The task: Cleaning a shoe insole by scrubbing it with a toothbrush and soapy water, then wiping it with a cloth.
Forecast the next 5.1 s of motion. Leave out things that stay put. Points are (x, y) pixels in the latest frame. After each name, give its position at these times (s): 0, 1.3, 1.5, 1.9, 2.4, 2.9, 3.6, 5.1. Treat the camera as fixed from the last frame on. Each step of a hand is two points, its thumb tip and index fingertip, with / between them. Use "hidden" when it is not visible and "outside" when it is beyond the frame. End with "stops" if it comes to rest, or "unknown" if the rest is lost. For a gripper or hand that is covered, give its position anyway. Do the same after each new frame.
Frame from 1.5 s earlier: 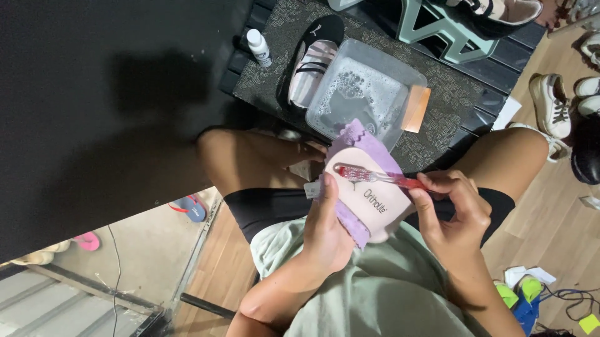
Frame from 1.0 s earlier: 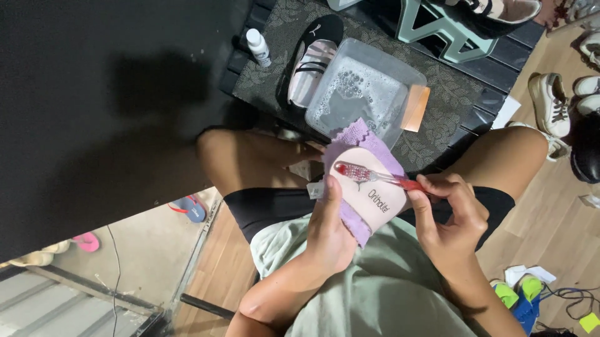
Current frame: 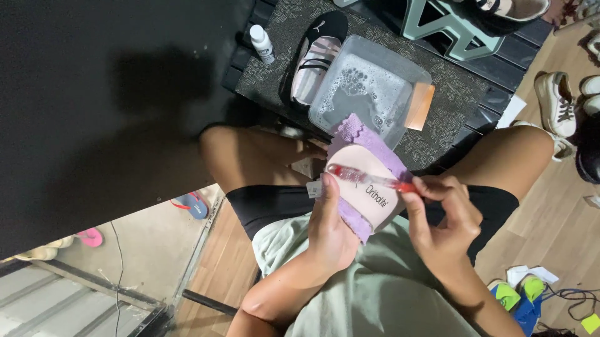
pale pink shoe insole: (371, 191) (367, 206) (370, 211) (372, 214) (372, 215) (373, 217) (351, 204) (356, 224)
purple cloth: (364, 168) (377, 183) (378, 190) (378, 196) (379, 196) (385, 193) (413, 161) (373, 189)
red and clear toothbrush: (386, 183) (396, 178) (395, 180) (419, 160) (413, 157) (451, 107) (534, 115) (388, 142)
left hand: (326, 177)/(348, 154) (361, 205)/(369, 188) (363, 210)/(370, 201) (366, 216)/(377, 205) (367, 217)/(373, 213) (364, 218)/(373, 199) (352, 193)/(344, 159) (357, 178)/(362, 172)
right hand: (406, 186)/(413, 182) (424, 174)/(434, 171) (422, 177)/(431, 174) (451, 155)/(464, 151) (441, 153)/(452, 147) (463, 122)/(464, 116) (482, 141)/(471, 133) (354, 190)/(377, 160)

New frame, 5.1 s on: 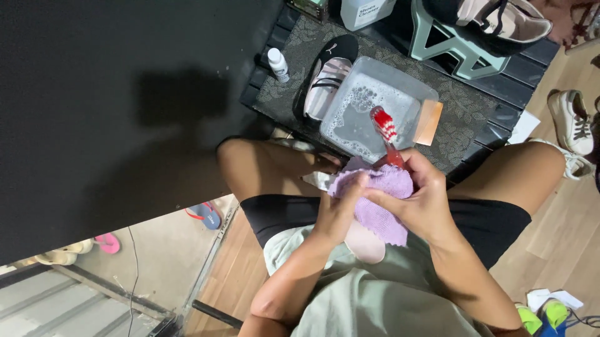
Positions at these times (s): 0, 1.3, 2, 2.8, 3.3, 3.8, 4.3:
pale pink shoe insole: (362, 229) (369, 207) (354, 191) (336, 187) (346, 185) (352, 185) (358, 189)
purple cloth: (378, 195) (402, 170) (358, 163) (337, 164) (346, 162) (352, 165) (355, 168)
red and clear toothbrush: (391, 150) (448, 123) (401, 137) (389, 131) (403, 154) (405, 151) (434, 145)
left hand: (362, 185)/(368, 179) (362, 202)/(358, 175) (355, 193)/(349, 164) (340, 195)/(330, 167) (351, 185)/(341, 162) (356, 195)/(342, 171) (351, 198)/(354, 174)
right hand: (359, 195)/(381, 167) (460, 141)/(441, 149) (419, 149)/(415, 140) (406, 145)/(402, 133) (415, 168)/(413, 158) (412, 163)/(418, 158) (436, 156)/(438, 144)

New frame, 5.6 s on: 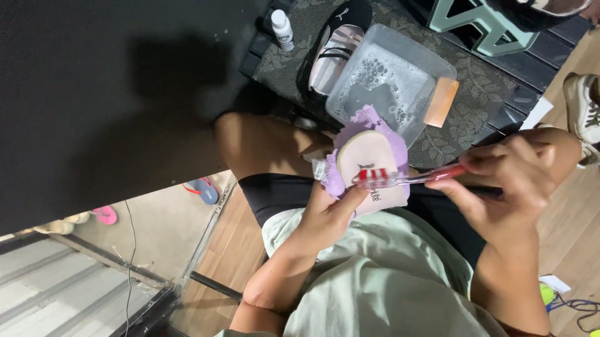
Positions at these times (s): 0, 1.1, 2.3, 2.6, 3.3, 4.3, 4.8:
pale pink shoe insole: (373, 174) (377, 177) (380, 184) (382, 187) (378, 187) (385, 192) (380, 189)
purple cloth: (367, 148) (371, 149) (375, 157) (377, 160) (373, 160) (382, 162) (378, 160)
red and clear toothbrush: (422, 177) (416, 181) (440, 155) (423, 175) (443, 164) (416, 165) (425, 162)
left hand: (365, 188)/(369, 158) (370, 190)/(377, 168) (369, 193)/(379, 190) (371, 195)/(376, 198) (368, 197)/(377, 196) (375, 201)/(386, 176) (370, 197)/(372, 200)
right hand: (427, 184)/(463, 175) (423, 186)/(459, 174) (447, 164)/(494, 153) (431, 185)/(467, 165) (458, 167)/(498, 153) (421, 173)/(455, 158) (431, 167)/(460, 154)

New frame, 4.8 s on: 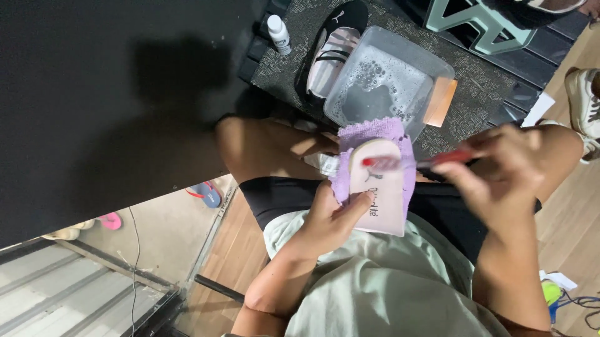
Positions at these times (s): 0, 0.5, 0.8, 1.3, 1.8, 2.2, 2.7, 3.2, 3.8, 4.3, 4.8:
pale pink shoe insole: (379, 190) (382, 196) (373, 209) (381, 200) (387, 191) (383, 198) (377, 206) (377, 197) (377, 178) (367, 174) (360, 152)
purple cloth: (377, 161) (387, 170) (391, 186) (396, 171) (415, 167) (392, 172) (383, 166) (390, 165) (415, 156) (394, 151) (382, 151)
red and clear toothbrush: (424, 163) (477, 120) (385, 128) (447, 161) (471, 85) (464, 114) (401, 164) (430, 118) (489, 100) (453, 125) (418, 119)
left hand: (369, 198)/(371, 201) (372, 206)/(379, 195) (371, 217)/(366, 193) (380, 194)/(384, 187) (380, 190)/(377, 198) (376, 192)/(367, 211) (377, 194)/(378, 180) (403, 215)/(397, 186) (380, 211)/(382, 172) (378, 203)/(370, 163) (373, 180)/(363, 146)
right hand: (430, 168)/(459, 154) (491, 117)/(486, 126) (437, 156)/(407, 143) (409, 190)/(424, 208) (425, 126)/(410, 129) (392, 135)/(397, 169) (395, 181)/(390, 179) (392, 151)/(404, 175) (462, 129)/(456, 133) (460, 142)/(434, 135) (413, 143)/(398, 145)

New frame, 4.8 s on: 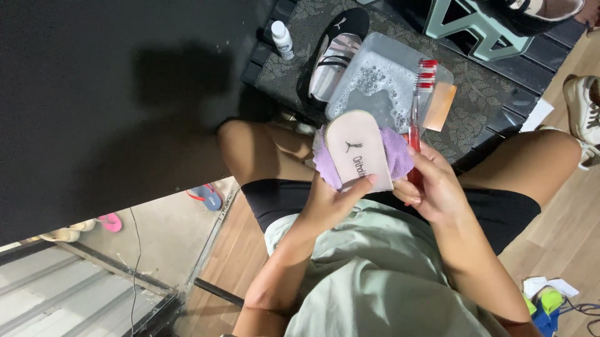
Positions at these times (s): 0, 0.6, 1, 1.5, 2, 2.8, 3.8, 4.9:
pale pink shoe insole: (359, 156) (333, 166) (305, 158) (327, 153) (345, 155) (340, 147) (330, 146) (327, 149)
purple cloth: (381, 155) (347, 147) (319, 142) (341, 138) (361, 139) (356, 131) (340, 126) (339, 127)
red and clear toothbrush: (415, 124) (402, 104) (380, 116) (416, 122) (412, 142) (379, 162) (375, 170) (377, 172)
left hand: (372, 184)/(362, 150) (322, 145)/(315, 144) (281, 133)/(289, 132) (302, 132)/(304, 130) (325, 140)/(319, 139) (335, 138)/(342, 143) (317, 137)/(331, 145) (314, 131)/(325, 137)
right hand: (411, 147)/(397, 150) (412, 121)/(408, 109) (396, 134)/(386, 120) (433, 144)/(426, 130) (411, 160)/(423, 156) (397, 190)/(385, 165) (405, 198)/(384, 177) (409, 198)/(385, 179)

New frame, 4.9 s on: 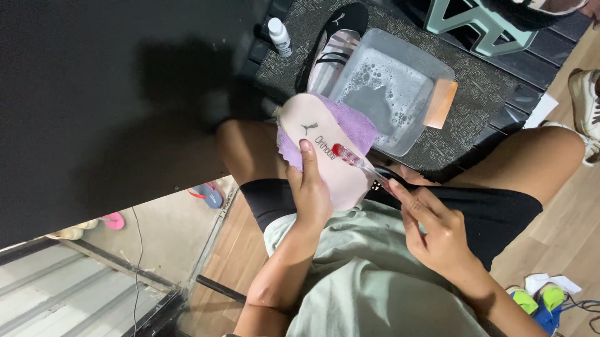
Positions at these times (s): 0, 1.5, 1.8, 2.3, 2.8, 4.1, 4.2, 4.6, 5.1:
pale pink shoe insole: (326, 152) (336, 163) (335, 157) (339, 156) (332, 159) (331, 160) (335, 158) (359, 159) (356, 172)
purple cloth: (337, 129) (332, 127) (335, 126) (339, 130) (330, 131) (333, 129) (343, 129) (379, 136) (380, 147)
red and clear toothbrush: (377, 175) (380, 179) (377, 182) (378, 173) (378, 185) (377, 186) (462, 141) (434, 118) (418, 111)
left hand: (313, 133)/(324, 138) (303, 148)/(309, 130) (300, 147)/(310, 132) (317, 148)/(308, 140) (304, 145)/(306, 138) (306, 142)/(304, 135) (311, 131)/(311, 138) (332, 138)/(339, 131) (323, 150)/(334, 138)
right hand: (409, 201)/(385, 182) (410, 212)/(395, 184) (400, 218)/(390, 189) (403, 201)/(385, 176) (411, 212)/(393, 194) (411, 213)/(393, 191) (457, 172)/(468, 144) (399, 146)/(405, 161) (390, 158)/(396, 145)

